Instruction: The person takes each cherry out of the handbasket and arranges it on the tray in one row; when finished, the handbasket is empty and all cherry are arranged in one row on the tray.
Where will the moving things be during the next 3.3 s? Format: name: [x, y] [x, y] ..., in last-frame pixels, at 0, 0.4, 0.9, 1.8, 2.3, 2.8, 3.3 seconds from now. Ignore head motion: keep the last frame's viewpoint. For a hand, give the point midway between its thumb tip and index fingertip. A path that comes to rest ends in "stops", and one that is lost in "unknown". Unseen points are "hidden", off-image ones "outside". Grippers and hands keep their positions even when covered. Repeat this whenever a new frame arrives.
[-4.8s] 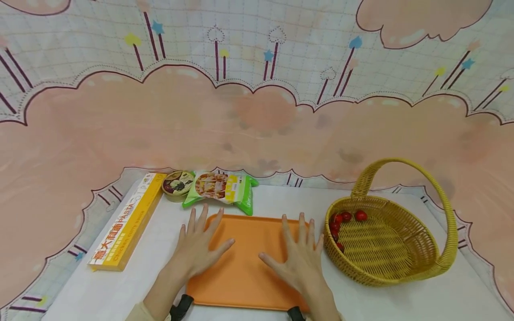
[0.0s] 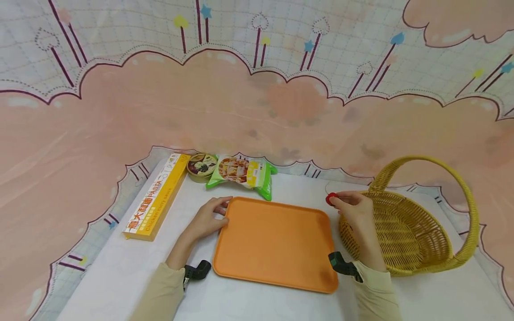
red cherry: [331, 199] [300, 202] [269, 210] [245, 218] stops
right hand: [328, 196] [297, 199] [265, 207] [241, 215] [239, 215] [254, 210] [295, 197]

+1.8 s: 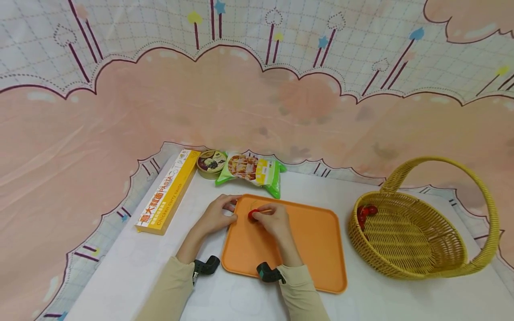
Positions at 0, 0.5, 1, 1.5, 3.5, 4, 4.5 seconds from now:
right hand: [250, 212] [248, 213] [263, 208] [304, 196] [364, 207] unknown

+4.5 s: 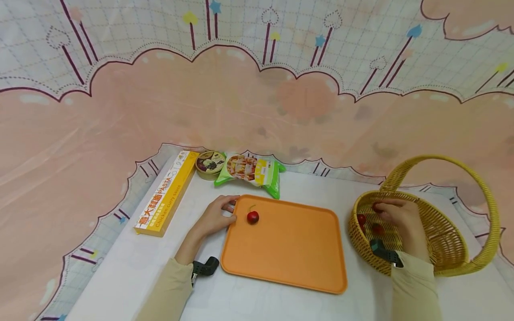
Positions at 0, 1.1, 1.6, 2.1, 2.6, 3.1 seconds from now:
red cherry: hidden [363, 215] [320, 209] [284, 214] [267, 219] [263, 222]

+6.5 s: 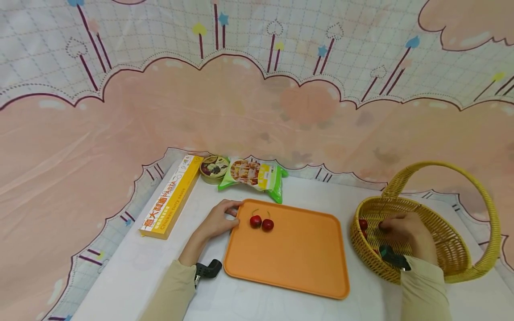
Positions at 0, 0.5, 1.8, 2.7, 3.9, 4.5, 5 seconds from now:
dark red cherry: hidden [380, 216] [293, 216] [280, 228] stops

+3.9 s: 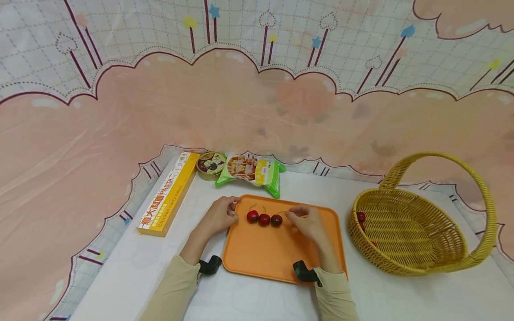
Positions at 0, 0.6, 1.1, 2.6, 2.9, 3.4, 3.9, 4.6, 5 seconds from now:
red cherry: [361, 217] [361, 217] [361, 217] [365, 212] [359, 205] [328, 202] [298, 214] [288, 224] [289, 224]
right hand: [283, 213] [354, 190] [363, 206] [362, 209] [355, 202] [325, 199] [295, 210] [285, 219] [300, 211]

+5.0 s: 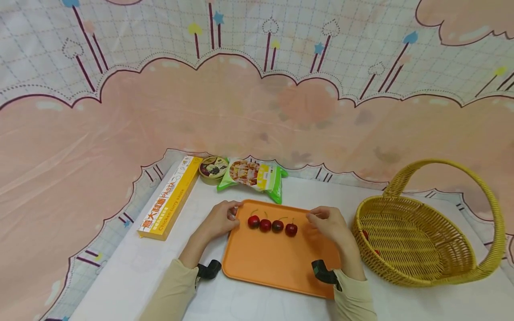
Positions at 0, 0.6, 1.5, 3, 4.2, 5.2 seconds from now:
dark red cherry: [365, 235] hidden hidden [359, 221] [301, 233] [301, 233]
right hand: [302, 217] [357, 207] [364, 223] [354, 218] [297, 230] [332, 206]

